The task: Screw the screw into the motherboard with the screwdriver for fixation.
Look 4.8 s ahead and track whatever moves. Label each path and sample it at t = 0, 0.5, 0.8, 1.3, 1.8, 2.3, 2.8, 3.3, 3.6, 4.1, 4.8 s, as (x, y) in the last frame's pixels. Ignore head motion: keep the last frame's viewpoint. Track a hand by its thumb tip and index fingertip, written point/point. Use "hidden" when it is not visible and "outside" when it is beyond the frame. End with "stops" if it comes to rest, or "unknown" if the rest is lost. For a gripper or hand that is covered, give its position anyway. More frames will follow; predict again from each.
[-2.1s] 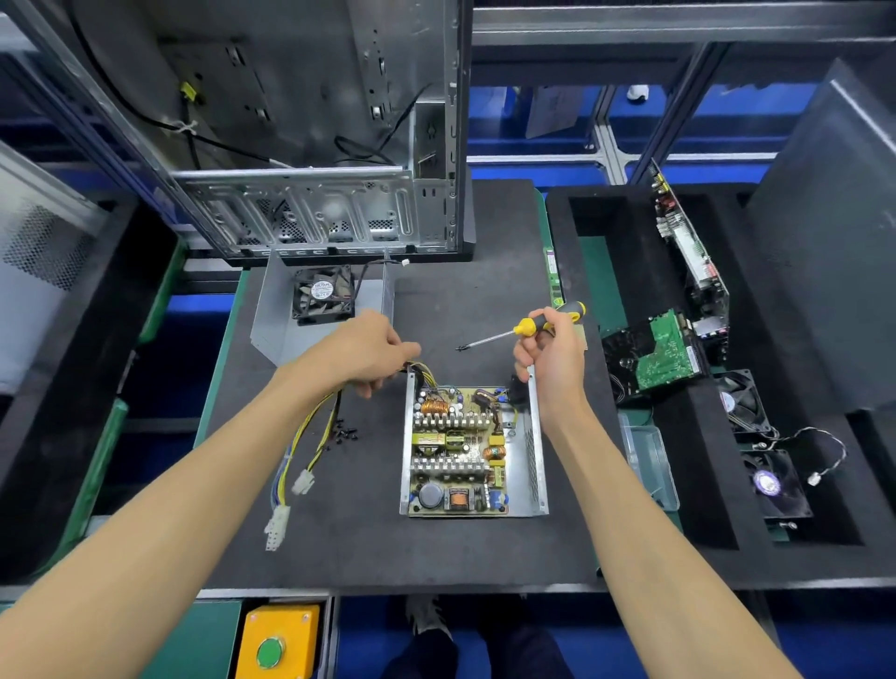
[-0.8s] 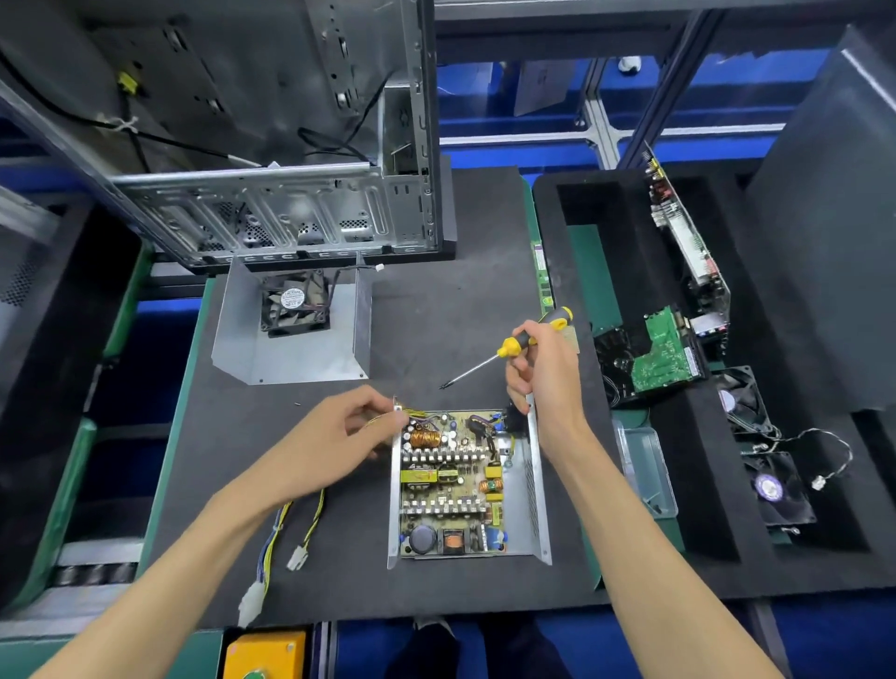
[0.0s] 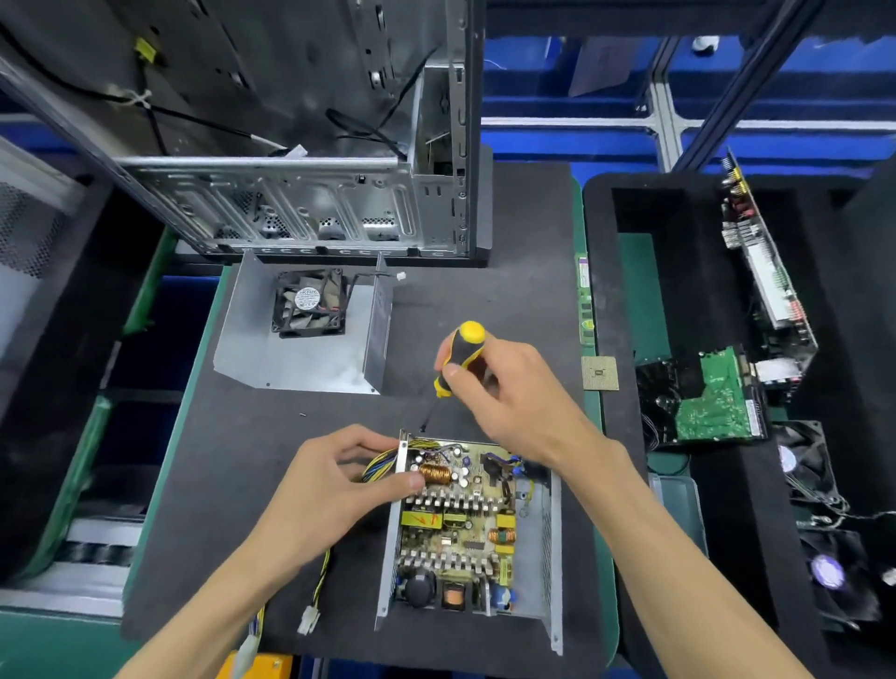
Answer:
yellow and black screwdriver: (448, 378) (436, 392) (433, 395) (426, 403) (426, 403) (414, 406) (405, 403) (401, 396) (400, 404) (408, 408) (416, 389)
yellow and black wire bundle with white connectors: (322, 560) (374, 473) (375, 470) (375, 472) (306, 520) stops
left hand: (421, 486)/(405, 457) (424, 480)/(407, 446) (425, 478)/(406, 439) (426, 476)/(403, 451) (408, 396)/(387, 377) (409, 418)/(437, 410) (406, 408)/(429, 395) (438, 400)/(409, 382) (436, 410)/(407, 385) (423, 409)/(418, 397) (288, 426)/(300, 440)
right hand: (447, 364)/(440, 372) (434, 386)/(435, 390) (430, 394)/(433, 394) (394, 418)/(441, 399) (382, 412)/(452, 417) (407, 428)/(425, 415) (394, 427)/(409, 420) (391, 426)/(411, 412) (395, 422)/(393, 416) (403, 432)/(406, 427) (406, 351)/(428, 373)

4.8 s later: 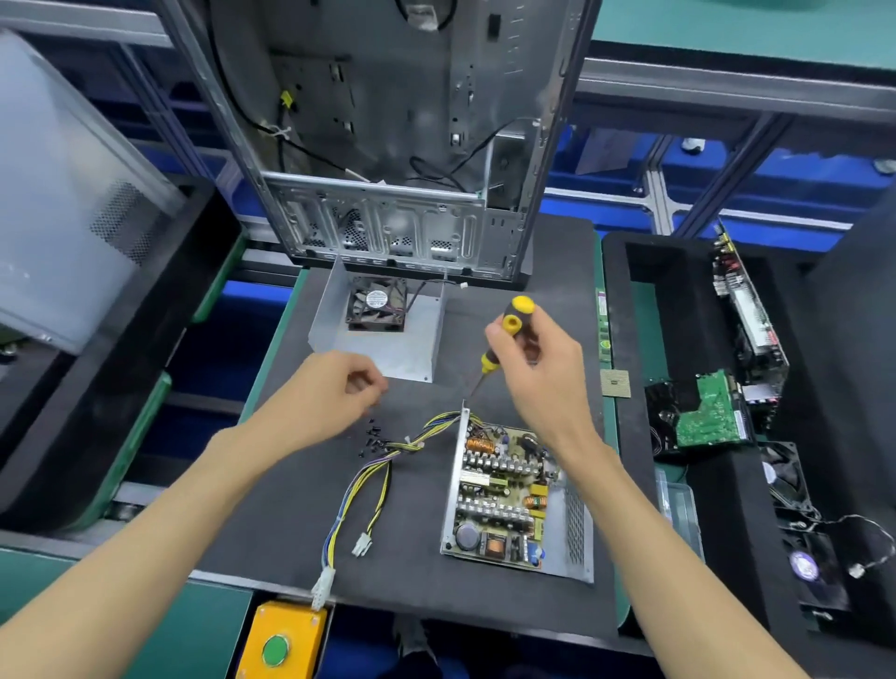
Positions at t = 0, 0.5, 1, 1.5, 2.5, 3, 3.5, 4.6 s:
yellow and black screwdriver: (494, 354) (479, 349) (489, 355) (561, 351) (631, 370) (650, 349) (572, 385) (572, 399)
small black screw: hidden hidden (393, 378) (482, 355) (574, 353) (567, 375) (554, 432) hidden
left hand: (370, 389)/(381, 399) (362, 424)/(365, 425) (388, 387)/(385, 384) (469, 362)/(476, 357) (563, 351)/(573, 350) (551, 457)/(543, 429) (547, 468)/(539, 448) (561, 377)/(539, 390)
right hand: (493, 323)/(502, 345) (496, 320)/(494, 338) (512, 327)/(499, 343) (596, 327)/(570, 336) (667, 358)/(643, 365) (682, 320)/(668, 336) (568, 361)/(577, 381) (537, 397)/(587, 397)

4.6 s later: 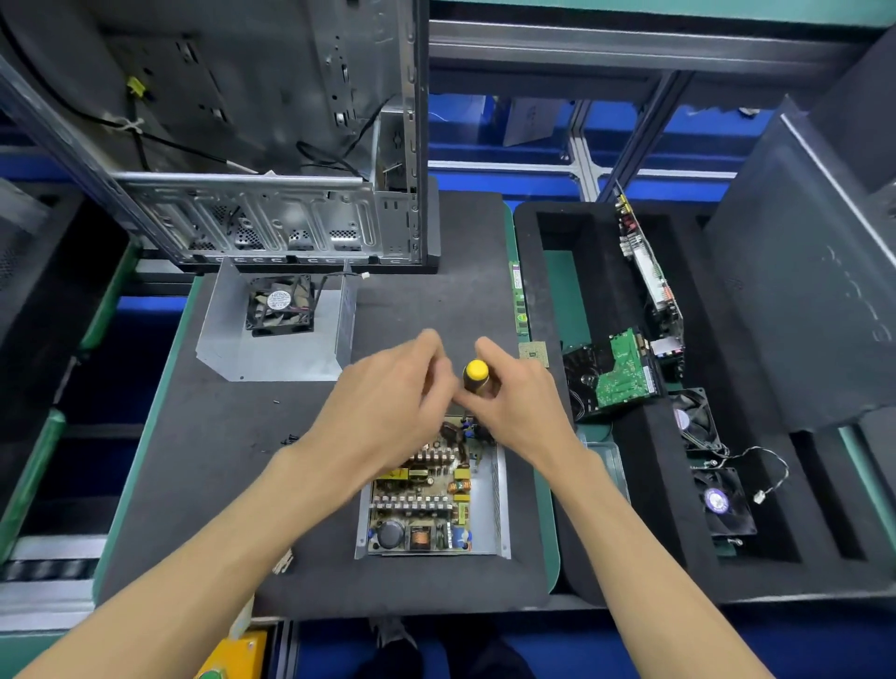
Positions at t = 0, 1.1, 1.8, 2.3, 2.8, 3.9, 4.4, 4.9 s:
left hand: (451, 363)/(434, 378) (501, 376)/(447, 380) (507, 387)/(467, 384) (469, 394)/(481, 390) (504, 396)/(477, 374) (484, 381)/(486, 372) (498, 391)/(492, 380) (489, 381)/(472, 369)
right hand: (443, 383)/(490, 377) (462, 412)/(457, 399) (472, 408)/(472, 399) (466, 410)/(481, 412) (476, 409)/(473, 407) (467, 392)/(473, 395) (466, 396)/(483, 392) (462, 399)/(479, 401)

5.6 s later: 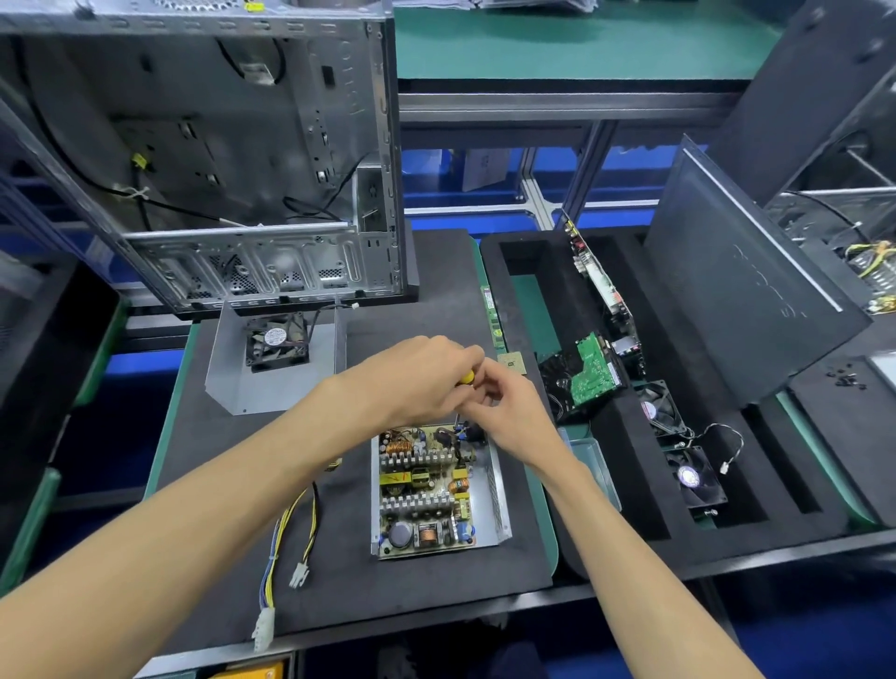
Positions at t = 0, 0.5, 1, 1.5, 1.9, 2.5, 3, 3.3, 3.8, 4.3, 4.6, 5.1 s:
yellow and black screwdriver: (466, 379) (357, 342) (301, 450) (289, 430) (289, 430) (289, 430) (289, 430) (289, 430) (290, 429) (335, 363) (414, 348) (446, 363)
left hand: (472, 383)/(465, 377) (319, 372)/(298, 363) (261, 482)/(266, 470) (475, 429)/(462, 402) (474, 438)/(464, 431) (478, 436)/(474, 421) (482, 437)/(479, 406) (420, 397)/(431, 392) (266, 459)/(266, 430) (275, 402)/(283, 413) (280, 467)/(284, 464) (287, 462)/(291, 469)
right hand: (456, 404)/(477, 400) (472, 377)/(470, 363) (499, 385)/(470, 394) (494, 398)/(474, 388) (490, 403)/(471, 398) (498, 402)/(467, 401) (476, 400)/(463, 393) (480, 385)/(470, 377) (302, 409)/(283, 406) (315, 367)/(321, 374) (429, 330)/(407, 341) (463, 351)/(442, 358)

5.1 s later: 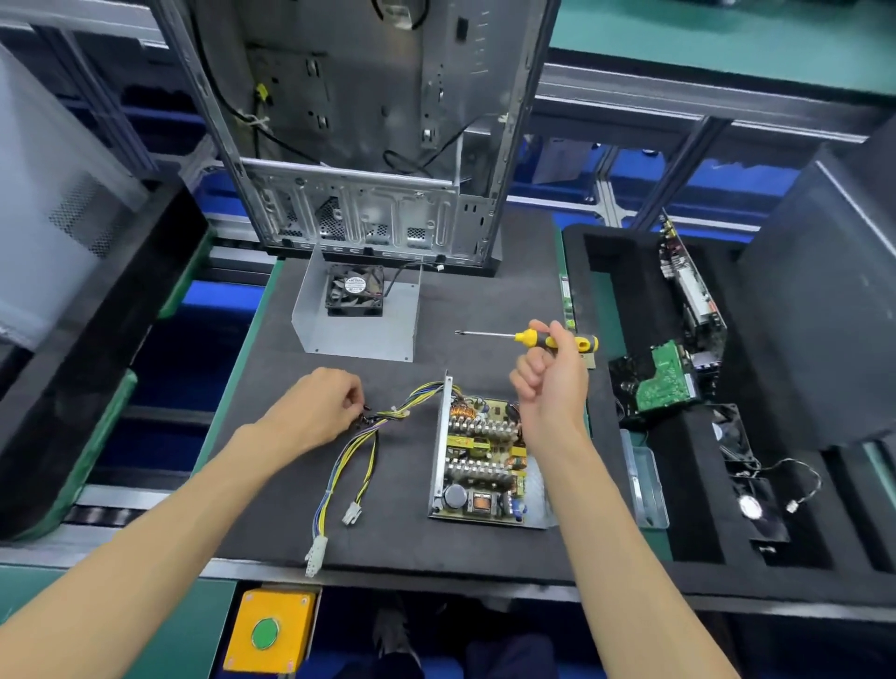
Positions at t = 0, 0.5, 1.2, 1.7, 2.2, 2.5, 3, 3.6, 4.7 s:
yellow and black screwdriver: (529, 337) (534, 348) (518, 356) (562, 354) (619, 389) (632, 390) (633, 392) (636, 392) (597, 391)
small black screw: hidden hidden (447, 349) (502, 343) (571, 369) (571, 358) (557, 379) (554, 404) (541, 417)
left hand: (351, 405)/(355, 413) (349, 393)/(344, 400) (438, 351)/(443, 344) (488, 343)/(498, 342) (560, 365)/(572, 363) (536, 369)/(539, 360) (527, 411)/(523, 405) (549, 414)/(538, 407) (509, 398)/(510, 411)
right hand: (549, 328)/(529, 331) (554, 341)/(536, 343) (535, 348)/(518, 349) (580, 346)/(563, 348) (640, 384)/(627, 386) (650, 386)/(642, 387) (655, 384)/(641, 386) (650, 376)/(639, 395) (598, 370)/(581, 389)

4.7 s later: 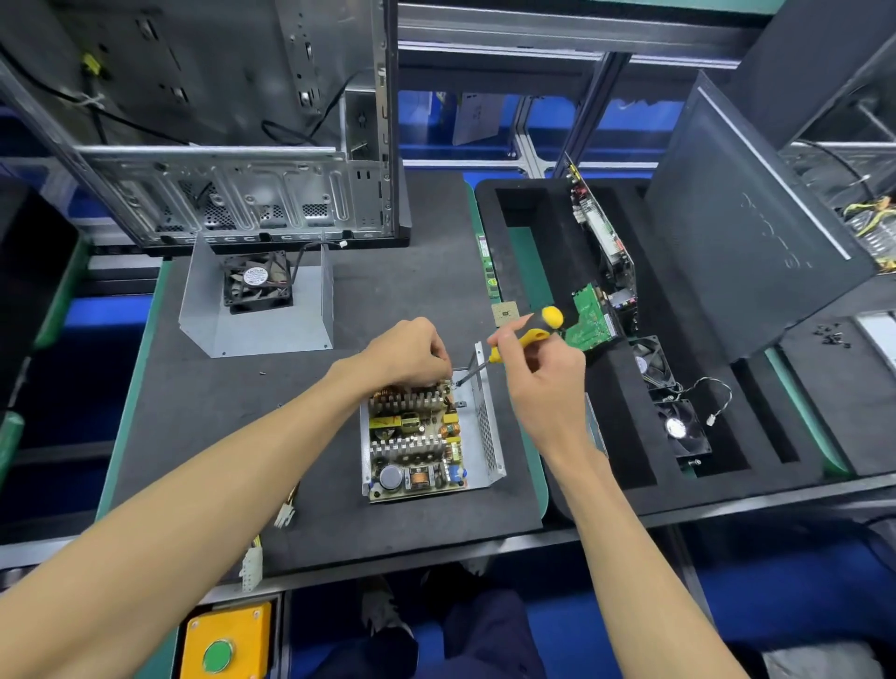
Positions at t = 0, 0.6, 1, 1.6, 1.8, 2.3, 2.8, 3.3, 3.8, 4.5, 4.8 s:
yellow and black screwdriver: (510, 347) (497, 354) (494, 357) (478, 350) (479, 351) (475, 358) (475, 364) (483, 371) (485, 352) (482, 358) (480, 360)
left hand: (435, 369)/(438, 381) (453, 373)/(437, 383) (454, 372)/(440, 383) (448, 370)/(440, 377) (446, 373)/(441, 377) (446, 377)/(441, 385) (446, 379)/(444, 389) (453, 377)/(456, 383) (458, 380)/(451, 391) (448, 381)/(439, 382) (440, 350)/(457, 348)
right hand: (506, 326)/(494, 348) (493, 339)/(484, 352) (480, 347)/(478, 361) (458, 353)/(478, 348) (456, 353)/(478, 351) (453, 365)/(475, 360) (446, 366)/(492, 359) (455, 366)/(496, 370) (457, 344)/(499, 350) (453, 356)/(495, 357) (448, 359)/(480, 370)

